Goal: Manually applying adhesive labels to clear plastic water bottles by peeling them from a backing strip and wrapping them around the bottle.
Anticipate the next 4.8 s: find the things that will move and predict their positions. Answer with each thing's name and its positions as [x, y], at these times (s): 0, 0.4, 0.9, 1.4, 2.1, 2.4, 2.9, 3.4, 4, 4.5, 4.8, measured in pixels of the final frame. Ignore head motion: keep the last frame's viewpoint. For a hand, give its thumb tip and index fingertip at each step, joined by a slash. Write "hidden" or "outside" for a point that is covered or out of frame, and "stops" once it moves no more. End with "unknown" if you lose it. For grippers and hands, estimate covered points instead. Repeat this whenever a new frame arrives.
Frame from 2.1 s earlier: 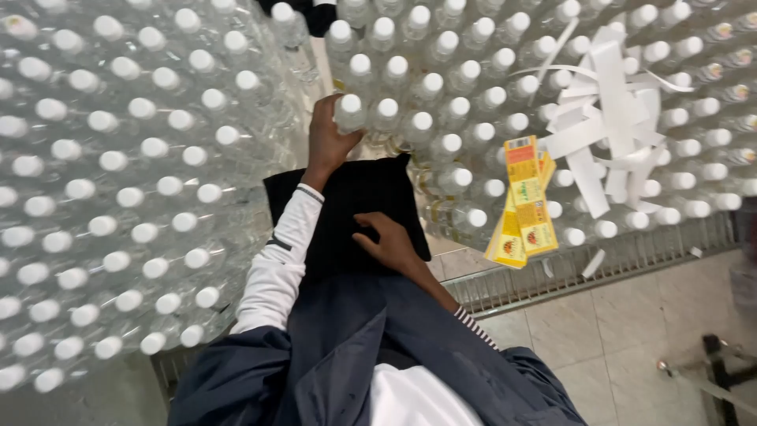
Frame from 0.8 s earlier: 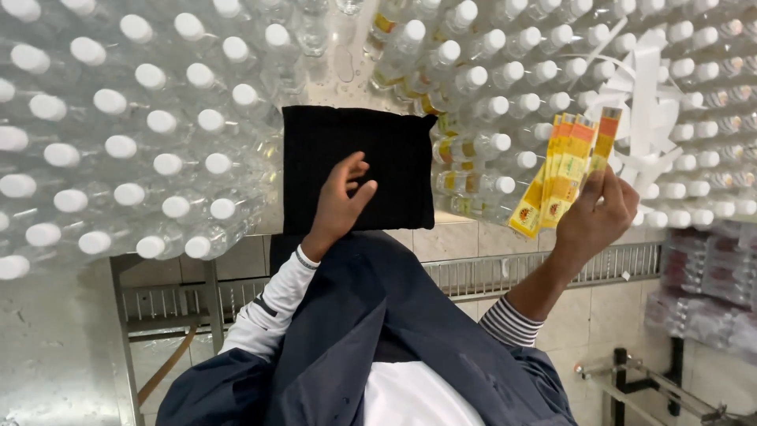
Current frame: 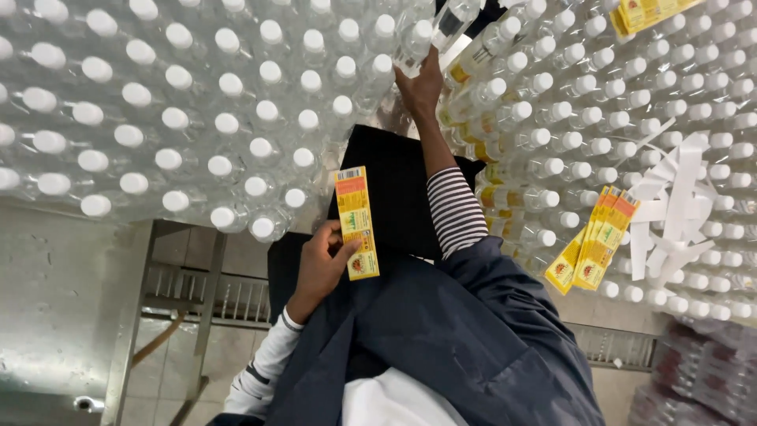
clear water bottle with white cap: [413, 52] [439, 186] [389, 166] [415, 183] [409, 161] [406, 184] stops
yellow adhesive label: [356, 222] [368, 221] [383, 227] [385, 222] [397, 220] [384, 184] [399, 188] [427, 166] [408, 161] [433, 206] [427, 197]
white label backing strip: hidden hidden hidden hidden hidden hidden hidden hidden hidden [624, 206] [660, 206]
left hand: [359, 242]/[351, 229] [371, 237]/[365, 234] [385, 236]/[380, 235] [386, 235]/[382, 234] [396, 233]/[394, 229] [393, 203]/[391, 203] [424, 216]/[426, 202] [428, 216]/[427, 214] [425, 212]/[424, 214] [401, 221]/[402, 222] [412, 214]/[412, 216]
right hand: [389, 62]/[418, 42] [426, 181]/[446, 181] [341, 192]/[340, 185] [396, 197]/[431, 168] [391, 191]/[416, 173] [433, 199]/[428, 188] [440, 217]/[445, 208] [445, 217]/[446, 210] [426, 225]/[426, 215] [695, 221]/[686, 218] [557, 218]/[577, 211]

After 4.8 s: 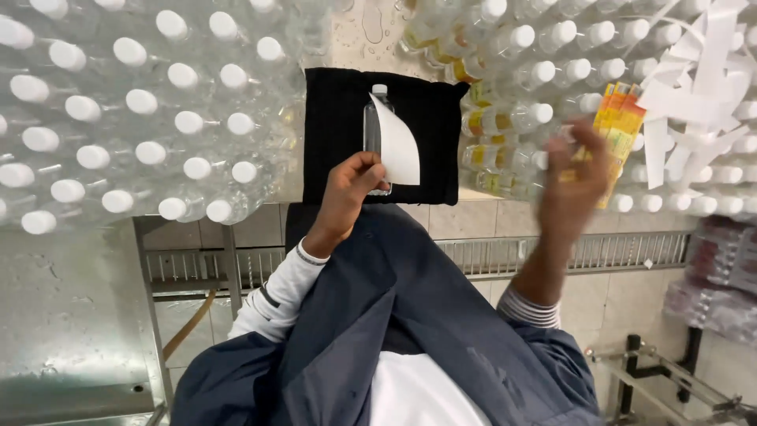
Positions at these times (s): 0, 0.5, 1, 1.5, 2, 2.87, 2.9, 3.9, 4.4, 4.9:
yellow adhesive label: [397, 142] [416, 146] [478, 205] [599, 300] [484, 187] [374, 157] [373, 160] [374, 169] stops
thin white backing strip: hidden hidden [454, 160] [695, 21] hidden hidden hidden hidden hidden hidden
left hand: [382, 165]/[385, 166] [402, 175]/[401, 152] [442, 133]/[443, 144] [676, 70]/[684, 10] [463, 167]/[465, 166] [368, 164]/[367, 166] [368, 166]/[367, 168] [370, 174]/[367, 173] stops
right hand: [551, 138]/[575, 124] [413, 171]/[408, 174] [473, 240]/[475, 235] [615, 329]/[587, 315] [490, 210]/[467, 197] [401, 166]/[404, 165] [400, 168]/[403, 167] [399, 173]/[399, 173] [399, 174]/[401, 173] [387, 120]/[374, 124]

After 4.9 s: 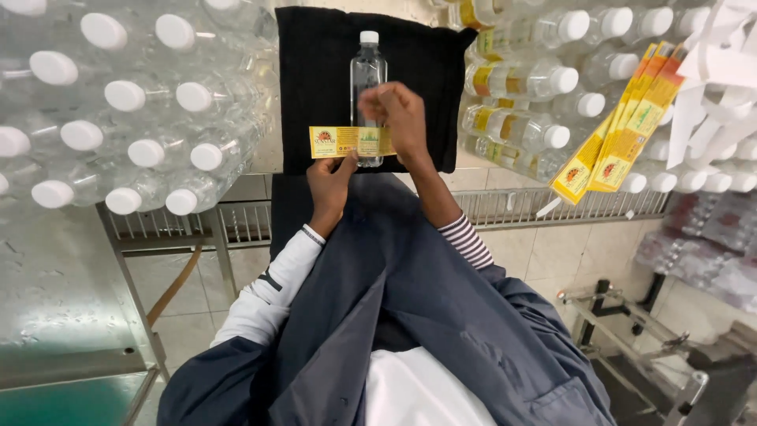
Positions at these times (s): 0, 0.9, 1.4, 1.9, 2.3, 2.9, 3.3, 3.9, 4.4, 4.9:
clear water bottle with white cap: [368, 98] [398, 128] [363, 116] [446, 159] [489, 192] [468, 153] [369, 37] outside outside outside
yellow adhesive label: [361, 142] [392, 174] [382, 144] [409, 165] [426, 209] [418, 128] [415, 85] [409, 9] outside outside
yellow adhesive label: [639, 123] [639, 123] [639, 123] [639, 123] [639, 123] [639, 123] [639, 123] [639, 123] [637, 119] [609, 152]
left hand: [357, 151]/[357, 153] [395, 144]/[371, 108] [371, 84]/[345, 71] [468, 191]/[466, 120] [503, 196]/[518, 137] [422, 161]/[440, 110] [395, 54]/[365, 20] outside [405, 105]/[411, 86] [413, 150]/[417, 131]
right hand: [381, 89]/[364, 92] [394, 127]/[405, 84] [383, 154]/[407, 112] [395, 191]/[428, 142] [415, 235]/[422, 200] [419, 157]/[449, 112] [400, 139]/[425, 87] [426, 142]/[428, 122] [616, 131]/[641, 140] [623, 198]/[603, 165]

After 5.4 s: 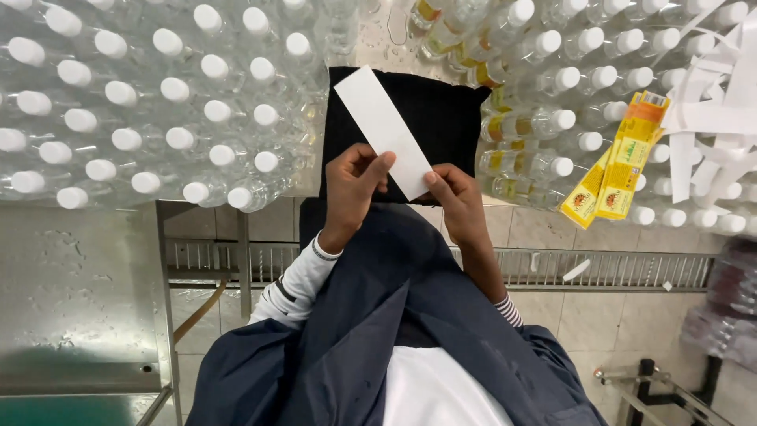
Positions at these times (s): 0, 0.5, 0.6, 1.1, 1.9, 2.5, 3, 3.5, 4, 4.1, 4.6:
yellow adhesive label: [383, 133] [375, 119] [372, 120] [373, 146] [415, 133] [440, 133] [501, 165] [531, 245] [528, 196] [497, 173] [352, 214]
left hand: [393, 151]/[386, 165] [410, 178]/[405, 175] [414, 174]/[412, 168] [419, 177]/[417, 172] [396, 167]/[394, 164] [422, 171]/[416, 134] [437, 178]/[441, 180] outside [539, 158]/[577, 146] [475, 187]/[490, 170] [353, 213]/[345, 206]
right hand: [429, 173]/[422, 174] [428, 178]/[432, 160] [408, 190]/[425, 163] [427, 183]/[427, 175] outside [442, 172]/[435, 171] [450, 196]/[444, 194] [519, 301]/[515, 291] [524, 221]/[514, 220] [490, 206]/[483, 209] [369, 91]/[377, 73]

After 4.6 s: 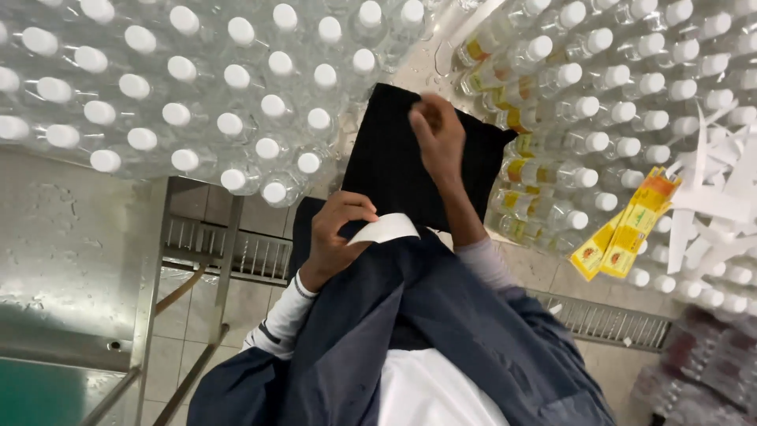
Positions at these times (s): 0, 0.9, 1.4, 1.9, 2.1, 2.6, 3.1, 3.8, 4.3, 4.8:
clear water bottle with white cap: hidden [453, 175] [400, 142] [480, 176] [459, 172] [419, 158] stops
yellow adhesive label: [384, 228] [389, 226] [389, 237] [408, 235] [397, 219] [414, 170] [417, 182] [412, 187] stops
left hand: [386, 228]/[379, 219] [382, 221]/[381, 216] [386, 231]/[382, 226] [401, 227]/[398, 225] [395, 215]/[394, 218] [402, 176]/[396, 180] [408, 186]/[403, 184] [405, 191]/[399, 187] stops
right hand: [414, 113]/[424, 98] [443, 169]/[468, 173] [355, 175]/[355, 162] [449, 184]/[506, 169] [438, 182]/[490, 156] [420, 204]/[421, 190] [436, 194]/[433, 194] [432, 198]/[429, 199] stops

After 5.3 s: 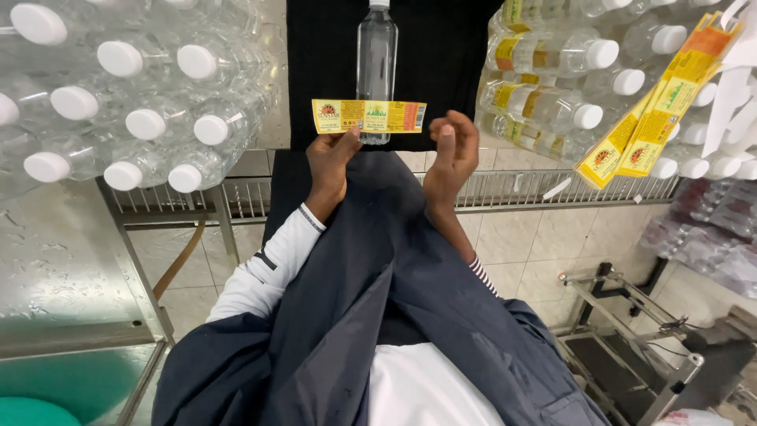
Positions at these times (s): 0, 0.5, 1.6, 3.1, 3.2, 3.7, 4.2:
clear water bottle with white cap: [376, 72] [376, 70] [402, 110] [446, 130] [484, 135] [476, 87] [493, 3]
yellow adhesive label: [369, 116] [362, 116] [385, 182] [441, 178] [460, 170] [474, 69] hidden
black cloth pad: [386, 69] [386, 69] [386, 69] [386, 69] [386, 69] [371, 72] [368, 72]
left hand: [360, 127]/[355, 129] [356, 130]/[353, 124] [378, 93]/[439, 87] [448, 128]/[482, 96] [476, 70]/[484, 54] [430, 87]/[432, 54] [424, 64]/[437, 24]
right hand: [448, 128]/[452, 113] [368, 36]/[405, 8] [393, 116]/[437, 59] [404, 172]/[428, 143] [444, 174]/[447, 143] [456, 87]/[513, 62] [460, 11]/[525, 3]

